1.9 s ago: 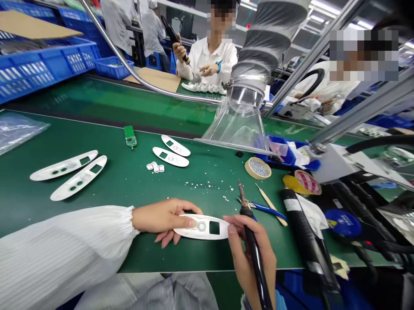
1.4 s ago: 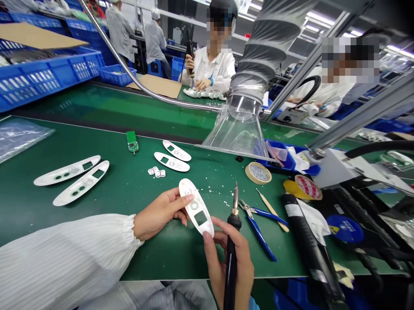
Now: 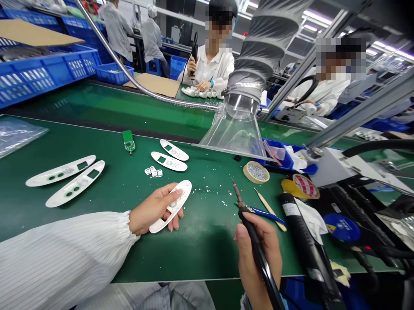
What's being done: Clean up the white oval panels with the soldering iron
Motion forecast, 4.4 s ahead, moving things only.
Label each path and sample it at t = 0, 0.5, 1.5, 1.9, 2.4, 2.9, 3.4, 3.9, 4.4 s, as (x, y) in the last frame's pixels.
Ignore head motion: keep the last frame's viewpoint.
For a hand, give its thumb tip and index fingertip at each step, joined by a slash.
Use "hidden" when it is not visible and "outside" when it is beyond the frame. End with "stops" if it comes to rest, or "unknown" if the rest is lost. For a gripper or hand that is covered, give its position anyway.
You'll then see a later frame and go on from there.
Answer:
black soldering iron: (254, 239) (253, 241) (245, 246) (218, 251) (213, 247) (214, 248) (214, 248) (214, 249) (226, 253)
right hand: (239, 226)/(243, 215) (241, 218)/(227, 223) (243, 234)/(226, 240) (210, 246)/(197, 248) (205, 239)/(194, 243) (207, 240)/(193, 242) (206, 238)/(194, 240) (206, 239)/(194, 241) (221, 242)/(207, 243)

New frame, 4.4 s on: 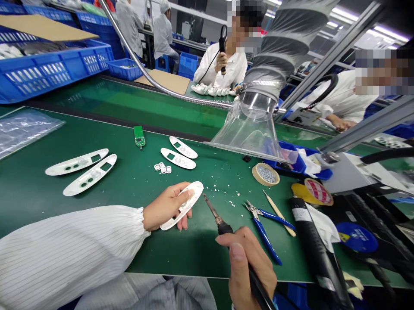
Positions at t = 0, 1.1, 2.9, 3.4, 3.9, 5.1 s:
black soldering iron: (238, 253) (253, 239) hidden hidden (215, 220) (219, 242)
white oval panel: (182, 206) (181, 204) (140, 161) (147, 162) stops
white oval panel: (91, 175) (91, 175) (91, 175) (91, 175) (87, 174) (180, 209)
left hand: (198, 189)/(199, 194) (196, 187)/(196, 194) (149, 149)/(149, 151) (148, 150)/(148, 145) (103, 171)/(95, 163) (197, 213)/(190, 203)
right hand: (233, 243)/(218, 242) (245, 224)/(236, 219) unknown

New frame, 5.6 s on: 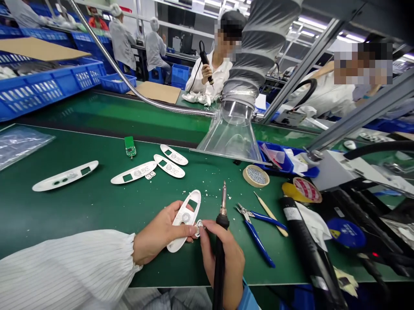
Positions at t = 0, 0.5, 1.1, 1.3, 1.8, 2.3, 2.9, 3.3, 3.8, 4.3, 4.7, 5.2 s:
black soldering iron: (221, 245) (214, 248) (207, 249) (207, 249) (208, 253) (218, 254) (237, 251) (257, 251) (261, 241) (252, 236) (252, 239) (225, 248)
white oval panel: (184, 221) (189, 217) (194, 222) (194, 222) (192, 218) (191, 214) (188, 208) (189, 203) (186, 192) stops
small white button insert: (199, 228) (189, 231) (190, 233) (189, 233) (190, 230) hidden hidden hidden hidden hidden hidden hidden
left hand: (200, 229)/(193, 214) (199, 230)/(199, 214) (198, 236)/(205, 222) (200, 236)/(205, 222) (199, 230)/(202, 218) (196, 217)/(198, 218) (192, 209)/(192, 210) (192, 204)/(191, 198) (186, 192)/(188, 188) (187, 193)/(189, 189) stops
right hand: (204, 233)/(205, 227) (200, 234)/(198, 229) (195, 240)/(190, 230) (194, 240)/(190, 228) (196, 239)/(192, 232) (203, 239)/(202, 234) (216, 237)/(220, 231) (241, 242)/(242, 223) (249, 217)/(235, 222) (235, 213)/(224, 216) (242, 219)/(228, 222) (214, 234)/(202, 237)

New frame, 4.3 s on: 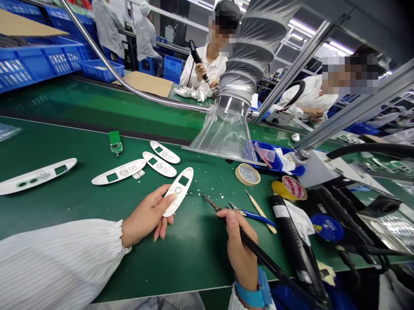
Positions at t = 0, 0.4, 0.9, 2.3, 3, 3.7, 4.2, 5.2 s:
black soldering iron: (245, 237) (245, 240) (219, 254) (219, 250) (221, 252) (220, 252) (256, 251) (247, 249)
white oval panel: (177, 192) (178, 192) (180, 194) (181, 195) (181, 195) (181, 195) (181, 195) (194, 243)
left hand: (179, 194)/(180, 188) (179, 194)/(181, 188) (180, 196)/(182, 190) (182, 196)/(183, 189) (181, 196)/(183, 190) (182, 197)/(184, 192) (182, 197)/(183, 189) (191, 240)/(197, 241)
right hand: (229, 214)/(217, 217) (236, 221)/(221, 223) (207, 239)/(194, 242) (207, 230)/(194, 238) (210, 233)/(195, 240) (208, 233)/(195, 239) (249, 232)/(235, 228) (223, 229)/(227, 221)

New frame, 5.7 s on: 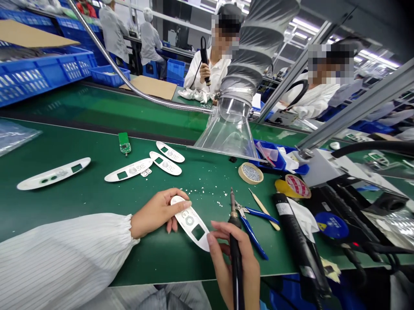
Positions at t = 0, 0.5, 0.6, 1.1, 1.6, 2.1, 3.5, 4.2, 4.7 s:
black soldering iron: (235, 247) (228, 244) (235, 242) (246, 241) (270, 243) (272, 253) (252, 240) (258, 244) (220, 248)
white oval panel: (192, 223) (171, 218) (172, 221) (173, 212) stops
left hand: (193, 203)/(190, 203) (182, 188)/(187, 199) (183, 194)/(187, 201) (188, 195)/(188, 201) stops
right hand: (213, 235)/(217, 224) (204, 235)/(212, 221) (212, 231)/(220, 219) (225, 228)/(228, 219) (256, 232)/(263, 212) (259, 228)/(245, 231) (233, 212)/(225, 214) (246, 224)/(233, 224) (208, 234)/(197, 235)

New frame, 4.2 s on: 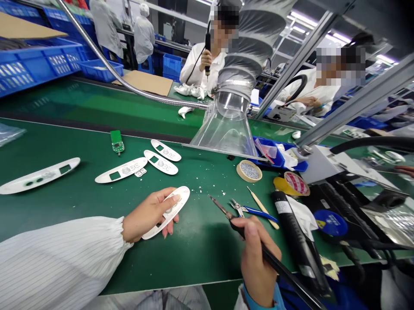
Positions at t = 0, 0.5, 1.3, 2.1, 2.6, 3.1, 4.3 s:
black soldering iron: (257, 246) (217, 253) stops
right hand: (245, 225)/(231, 225) (205, 238)/(193, 239) (199, 236)/(190, 237) (201, 236)/(190, 237) stops

